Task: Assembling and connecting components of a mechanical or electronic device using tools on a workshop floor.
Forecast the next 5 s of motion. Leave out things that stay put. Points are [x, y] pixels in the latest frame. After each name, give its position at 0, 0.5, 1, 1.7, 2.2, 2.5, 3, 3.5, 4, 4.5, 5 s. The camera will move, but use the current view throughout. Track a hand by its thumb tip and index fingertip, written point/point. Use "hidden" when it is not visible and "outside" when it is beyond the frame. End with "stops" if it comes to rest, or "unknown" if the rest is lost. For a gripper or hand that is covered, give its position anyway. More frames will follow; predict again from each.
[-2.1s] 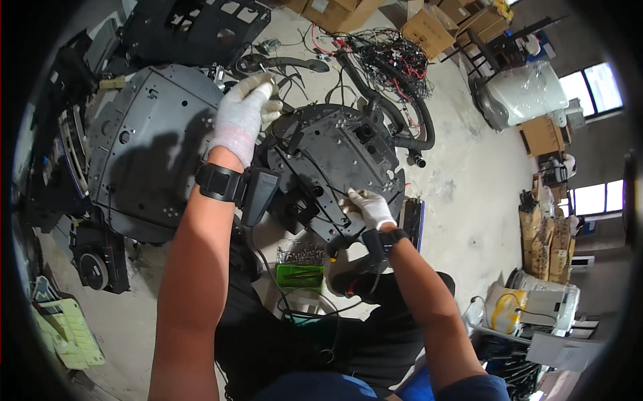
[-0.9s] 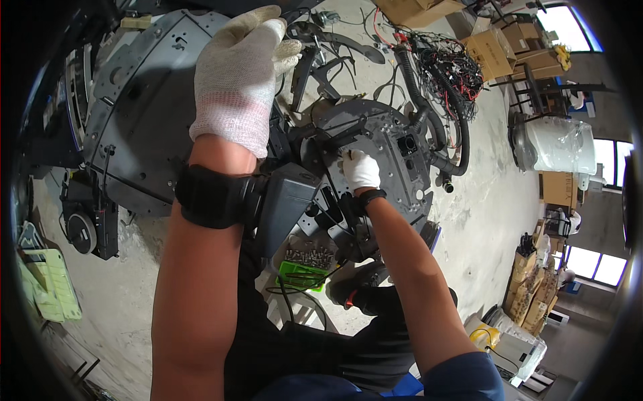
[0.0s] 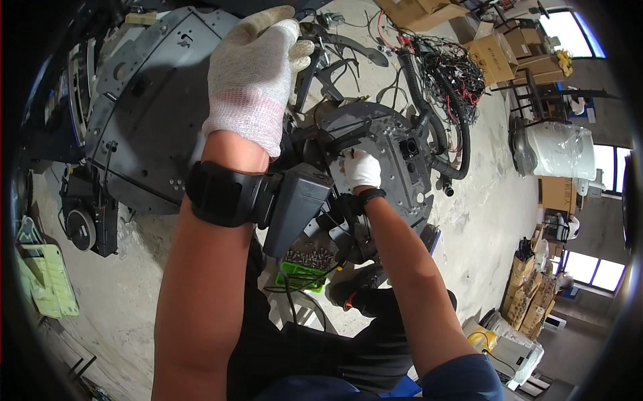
left hand: [279, 24]/[283, 17] [283, 21]/[282, 14] [314, 29]/[320, 26] [324, 35]/[328, 30] [323, 34]/[328, 33] [326, 33]/[331, 32] [327, 35]/[332, 32] [316, 26]/[318, 22] [310, 27]/[311, 22] stops
right hand: [348, 150]/[351, 159] [345, 150]/[346, 159] [347, 153]/[353, 159] [343, 155]/[348, 157] [342, 153]/[341, 155] [346, 147]/[343, 152] [345, 155]/[334, 159] [340, 160]/[348, 163] [350, 153]/[350, 151] [337, 158]/[340, 157] [346, 161]/[347, 158]

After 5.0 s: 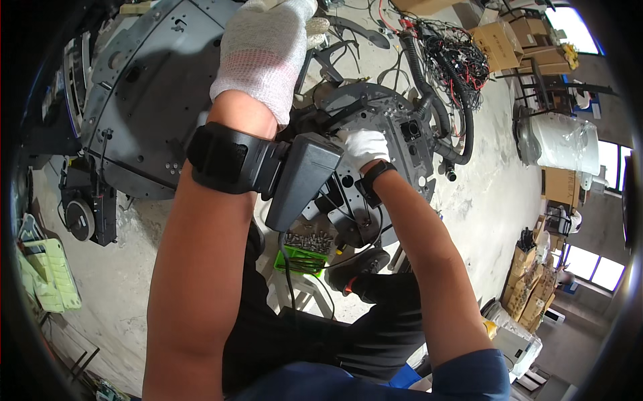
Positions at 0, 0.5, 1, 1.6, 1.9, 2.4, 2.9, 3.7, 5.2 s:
left hand: [297, 0]/outside [299, 1]/outside [301, 2]/outside [303, 1]/outside [305, 2]/outside outside stops
right hand: [345, 142]/[346, 139] [344, 133]/[343, 131] [340, 139]/[341, 137] [345, 139]/[347, 138] [339, 130]/[342, 130] [337, 126]/[341, 108] [339, 131]/[341, 127] [345, 139]/[345, 136] [338, 133]/[332, 136]

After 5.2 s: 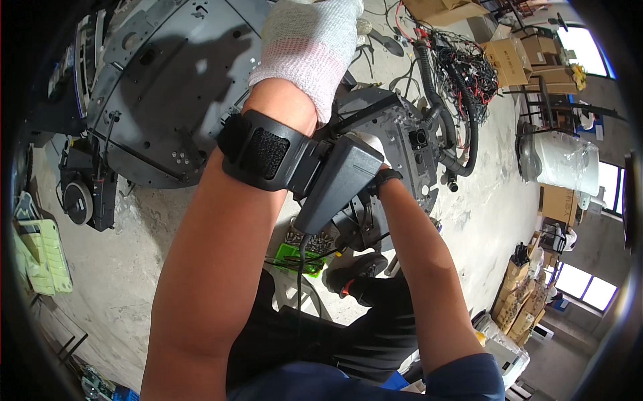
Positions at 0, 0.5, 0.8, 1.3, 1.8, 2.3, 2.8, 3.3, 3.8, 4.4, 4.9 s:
left hand: outside outside outside [347, 5]/outside [392, 46]/[385, 40] [380, 99]/[388, 77] [388, 121]/[392, 102] [384, 122]/[387, 104] [389, 126]/[392, 107] stops
right hand: [349, 136]/[343, 138] [364, 144]/[362, 144] [360, 136]/[364, 143] [354, 132]/[358, 135] [350, 142]/[348, 133] [345, 142]/[342, 139] [345, 142]/[343, 143] [353, 137]/[352, 136] [348, 141]/[351, 139] [360, 130]/[353, 133] [349, 143]/[347, 145]

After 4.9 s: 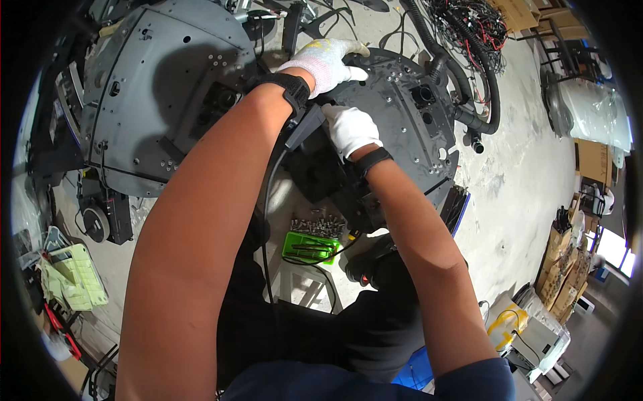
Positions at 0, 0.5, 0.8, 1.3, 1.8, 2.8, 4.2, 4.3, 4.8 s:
copper-colored L-shaped hex key: hidden hidden hidden [360, 117] [384, 105] [309, 87] outside outside [260, 8]
left hand: [363, 78]/[364, 55] [365, 77]/[366, 53] [365, 77]/[364, 53] [360, 71]/[365, 46] [377, 37]/[346, 27] [262, 8]/[300, 15] outside outside outside
right hand: [328, 113]/[331, 115] [336, 114]/[342, 107] [345, 111]/[344, 111] [361, 121]/[363, 120] [410, 128]/[392, 123] [358, 152]/[353, 168] [321, 108]/[328, 112] stops

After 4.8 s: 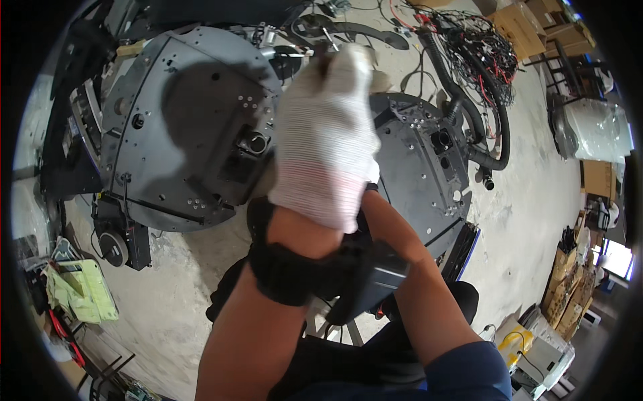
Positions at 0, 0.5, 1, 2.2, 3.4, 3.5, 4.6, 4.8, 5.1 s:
copper-colored L-shaped hex key: [320, 83] [343, 109] [361, 130] [367, 153] hidden hidden hidden hidden hidden
left hand: [354, 55]/[372, 76] [326, 48]/[349, 57] [328, 41]/[345, 60] [197, 58]/[217, 50] [204, 51]/[226, 45] [204, 52]/[226, 45] [198, 51]/[225, 40] [213, 51]/[226, 42] [210, 49]/[229, 39]
right hand: [344, 153]/[351, 158] [344, 155]/[350, 158] [384, 137]/[344, 153] [372, 154]/[374, 168] [371, 156]/[372, 167] [370, 156]/[372, 168] [349, 149]/[358, 162] [352, 153]/[361, 164] [359, 156]/[369, 160]

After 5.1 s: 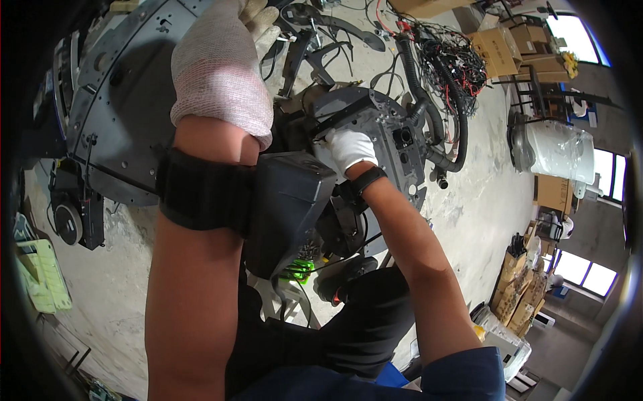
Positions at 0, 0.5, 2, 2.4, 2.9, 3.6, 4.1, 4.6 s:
copper-colored L-shaped hex key: hidden hidden hidden hidden [362, 124] [333, 100] [297, 104] [304, 111]
black metal support bar: [343, 114] [343, 114] [354, 120] [347, 134] [356, 132] stops
left hand: [242, 1]/[252, 1] [249, 7]/[260, 2] [274, 29]/[275, 14] [273, 5]/outside [277, 3]/[287, 9] outside/[330, 9] outside outside
right hand: [327, 140]/[336, 145] [326, 135]/[332, 134] [342, 141]/[341, 136] [355, 141]/[353, 142] [374, 139]/[364, 142] [342, 126]/[327, 134] [312, 144]/[318, 140] [316, 140]/[317, 138]

